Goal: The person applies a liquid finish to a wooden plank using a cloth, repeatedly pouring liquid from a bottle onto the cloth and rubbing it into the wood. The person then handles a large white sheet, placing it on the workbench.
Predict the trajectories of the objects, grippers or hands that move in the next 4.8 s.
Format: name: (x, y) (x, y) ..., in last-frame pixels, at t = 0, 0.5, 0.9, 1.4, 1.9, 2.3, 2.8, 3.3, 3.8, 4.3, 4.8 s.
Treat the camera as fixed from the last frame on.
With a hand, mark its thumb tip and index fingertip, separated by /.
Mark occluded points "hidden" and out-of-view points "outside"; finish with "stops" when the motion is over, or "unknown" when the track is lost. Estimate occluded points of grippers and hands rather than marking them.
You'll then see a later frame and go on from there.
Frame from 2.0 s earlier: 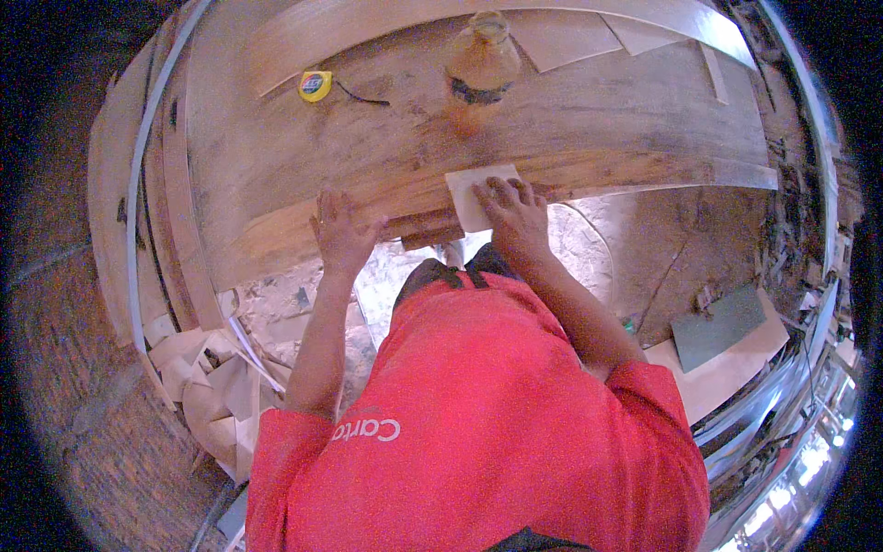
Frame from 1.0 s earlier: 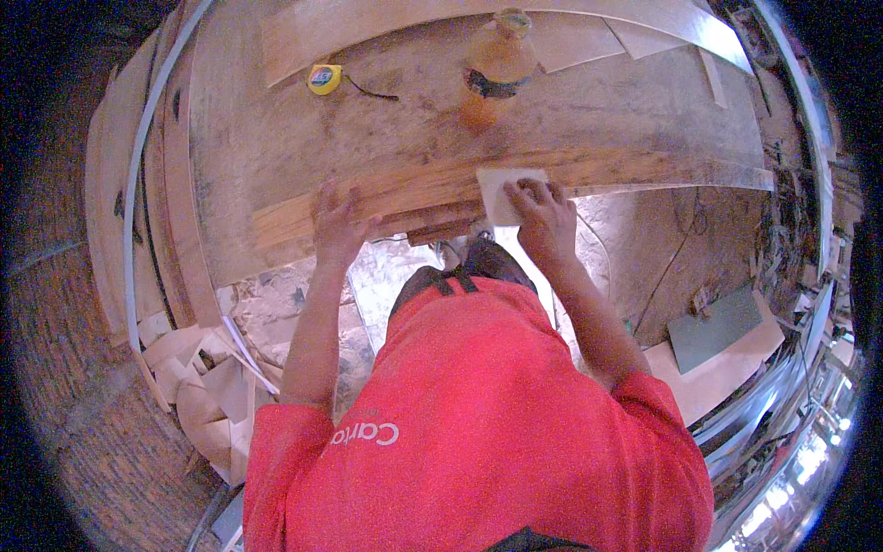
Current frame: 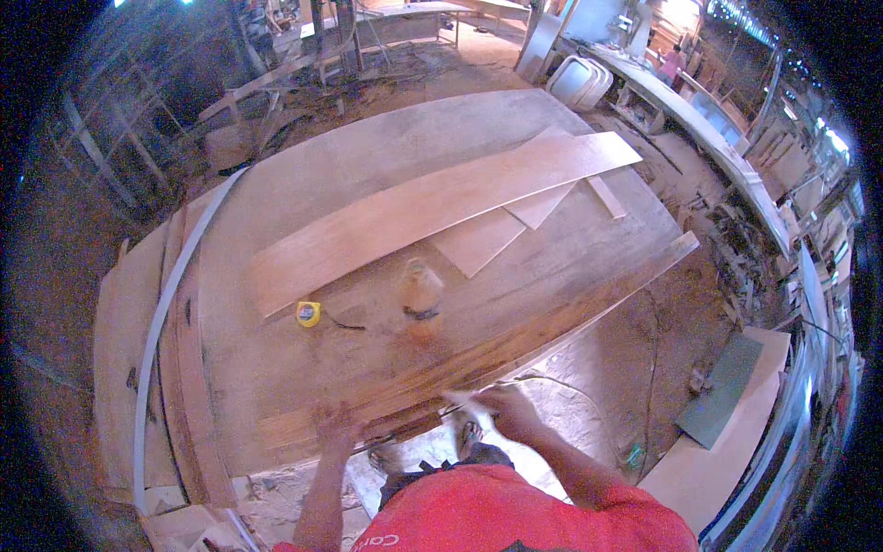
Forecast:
pale square spreader card: (469, 406) (417, 404) (387, 409) (392, 411) (421, 392) (424, 387) (420, 401) (507, 363) (376, 403) (331, 424) (342, 416)
left hand: (364, 427)/(347, 407) (314, 445)/(292, 416) (304, 446)/(290, 421) (302, 443)/(290, 420) (302, 443)/(290, 419) (302, 445)/(290, 420) (304, 445)/(291, 422) (301, 448)/(286, 421) (291, 449)/(276, 416) stops
right hand: (489, 413)/(478, 401) (442, 415)/(421, 395) (399, 426)/(383, 403) (406, 425)/(390, 407) (441, 403)/(420, 387) (440, 398)/(422, 383) (436, 416)/(421, 398) (503, 367)/(501, 358) (383, 416)/(385, 409) (355, 434)/(334, 418) (358, 428)/(343, 412)

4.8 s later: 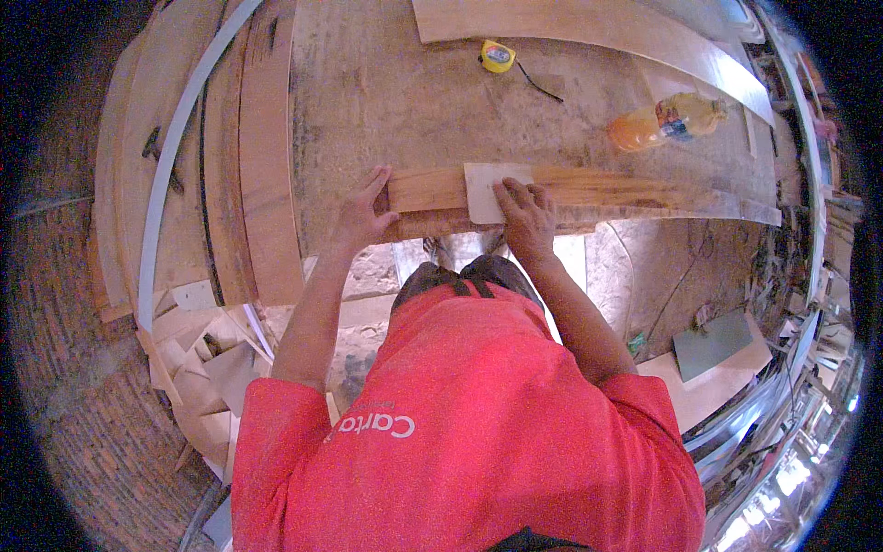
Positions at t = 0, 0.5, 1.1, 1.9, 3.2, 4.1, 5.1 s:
pale square spreader card: (494, 190) (491, 229) (522, 190) (564, 197) (543, 229) (517, 185) (459, 195)
left hand: (393, 218)/(386, 167) (394, 217)/(382, 166) (389, 217)/(381, 167) (385, 218)/(377, 166) (387, 219)/(375, 171) (384, 223)/(378, 171) (399, 204)/(365, 154)
right hand: (510, 210)/(499, 185) (513, 242)/(499, 220) (540, 208)/(526, 184) (581, 214)/(570, 191) (567, 241)/(553, 221) (509, 210)/(517, 194) (486, 214)/(466, 188)

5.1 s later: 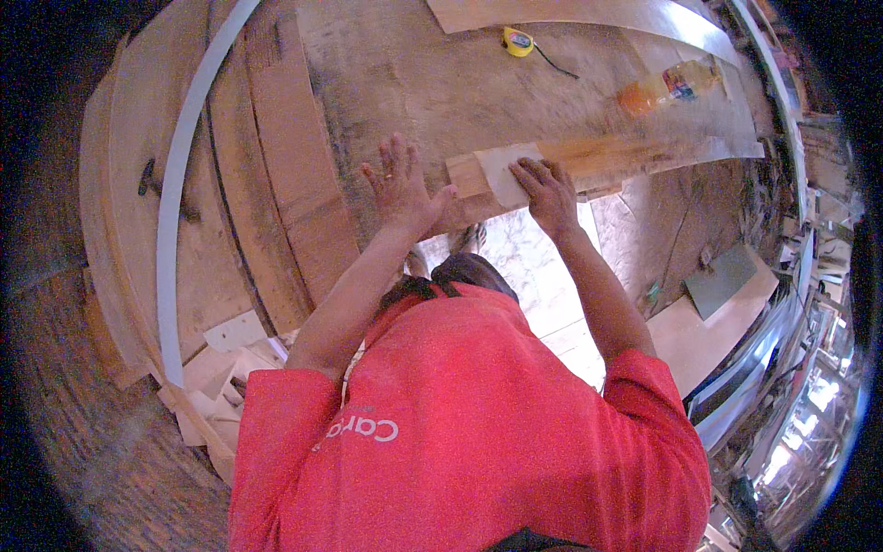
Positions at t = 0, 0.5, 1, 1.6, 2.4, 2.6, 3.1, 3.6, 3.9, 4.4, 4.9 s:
pale square spreader card: (508, 172) (508, 207) (507, 174) (583, 211) (678, 221) (682, 207) (671, 161) (653, 156) stops
plastic bottle of amber liquid: (672, 86) (672, 86) (672, 86) (672, 86) (668, 83) (693, 83) (717, 88) (714, 77) (717, 83) (709, 82) (700, 81)
left hand: (451, 189)/(408, 145) (444, 193)/(394, 137) (438, 194)/(391, 136) (439, 172)/(412, 110) (643, 93)/(623, 47) (660, 89)/(647, 48) (653, 67)/(666, 54) (651, 41)/(661, 42) (655, 45)/(667, 47) (650, 46)/(659, 47) (639, 46)/(651, 48)
right hand: (534, 187)/(514, 165) (535, 219)/(516, 202) (525, 191)/(512, 172) (582, 227)/(576, 210) (685, 229)/(675, 219) (690, 211)/(678, 203) (689, 165)/(667, 149) (674, 156)/(645, 144) stops

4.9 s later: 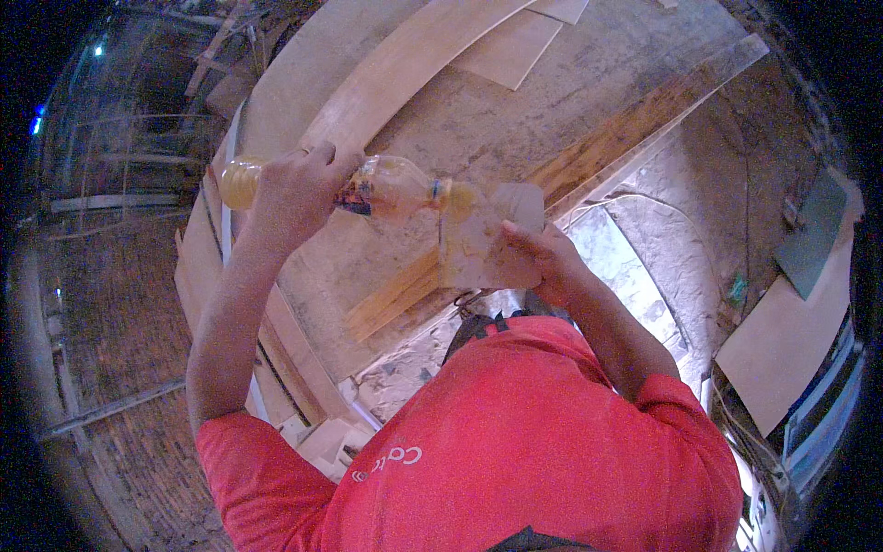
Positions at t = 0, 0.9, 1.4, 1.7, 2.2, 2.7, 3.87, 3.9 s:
pale square spreader card: (491, 236) (498, 232) (507, 247) (583, 204) (559, 219) (394, 317) (397, 339) (397, 331)
plastic bottle of amber liquid: (348, 185) (362, 197) (399, 177) (401, 109) (411, 105) stops
left hand: (333, 179)/(350, 158) (359, 206)/(364, 169) (422, 195)/(406, 152) (427, 116)/(398, 99) (412, 125)/(384, 101) (335, 325)/(328, 322) (354, 330)/(350, 329) (351, 332)/(346, 330)
right hand: (508, 224)/(491, 215) (516, 224)/(499, 220) (524, 240)/(511, 219) (600, 213)/(587, 196) (561, 245)/(561, 225) (417, 331)/(388, 319) (413, 347)/(396, 338) (412, 340)/(394, 330)

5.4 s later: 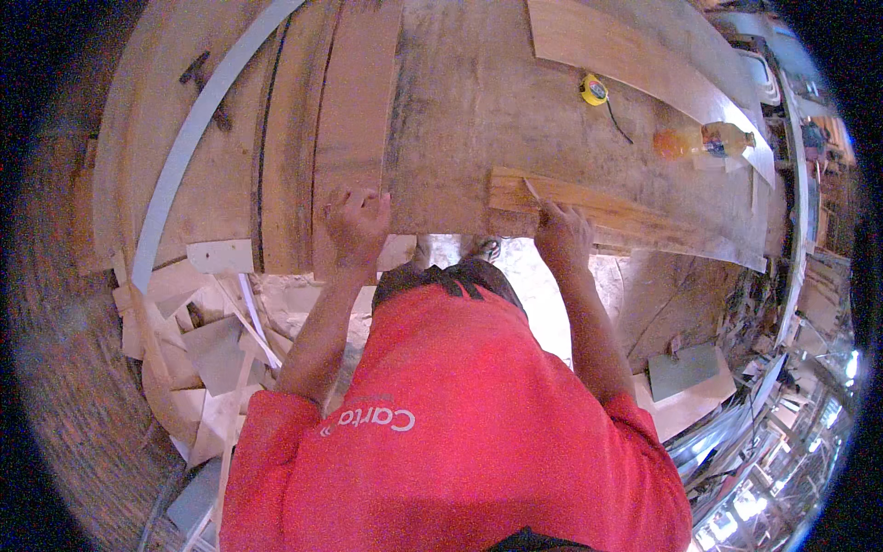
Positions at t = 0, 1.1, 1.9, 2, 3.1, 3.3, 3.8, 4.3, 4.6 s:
pale square spreader card: (534, 195) (516, 188) (607, 242) (613, 247) (642, 252) (640, 255) (646, 240) stops
long pale veneer sheet: (672, 76) (672, 76) (672, 76) (672, 76) (691, 69) (691, 65) (686, 58) stops
small rectangular wood piece: hidden hidden hidden hidden (560, 50) (560, 50) (558, 36) (528, 23) (514, 62)
left hand: (386, 197)/(374, 196) (379, 205)/(368, 205) (451, 101)/(444, 103) (472, 87)/(465, 91) outside outside (499, 6)/(497, 14) (490, 17)/(494, 25) (481, 46)/(503, 51)
right hand: (539, 219)/(537, 204) (515, 208)/(519, 201) (618, 250)/(610, 240) (626, 256)/(614, 247) (654, 260)/(645, 248) (651, 262)/(644, 249) (655, 250)/(645, 238) (652, 248)/(644, 235) (658, 247)/(652, 235)

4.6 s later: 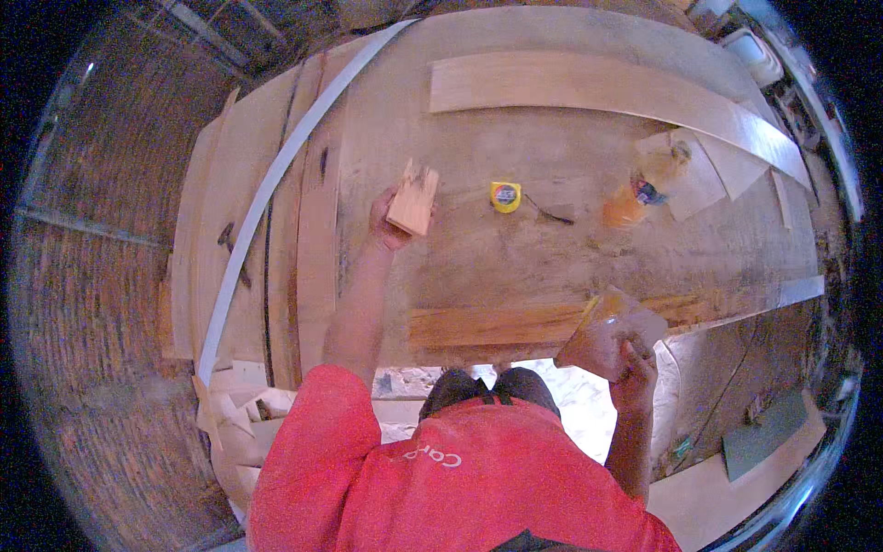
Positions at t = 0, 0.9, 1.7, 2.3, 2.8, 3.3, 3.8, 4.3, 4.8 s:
pale square spreader card: (610, 334) (439, 348) (347, 347) (335, 344) (355, 378) (349, 382) (391, 394) (326, 347) (316, 345)
small rectangular wood piece: (413, 199) (291, 324) (304, 353) (282, 357) (277, 356) (289, 356) (298, 349) stops
left hand: (398, 187)/(427, 181) (274, 303)/(306, 280) (283, 347)/(291, 328) (265, 348)/(272, 321) (253, 344)/(264, 319) (240, 320)/(282, 291) (250, 301)/(284, 277) (264, 310)/(297, 287) (267, 312)/(293, 284)
right hand: (629, 344)/(624, 329) (452, 363)/(459, 340) (366, 356)/(350, 341) (368, 358)/(330, 338) (387, 389)/(354, 370) (376, 383)/(341, 375) (412, 389)/(387, 379) (344, 365)/(339, 349) (342, 363)/(333, 346)

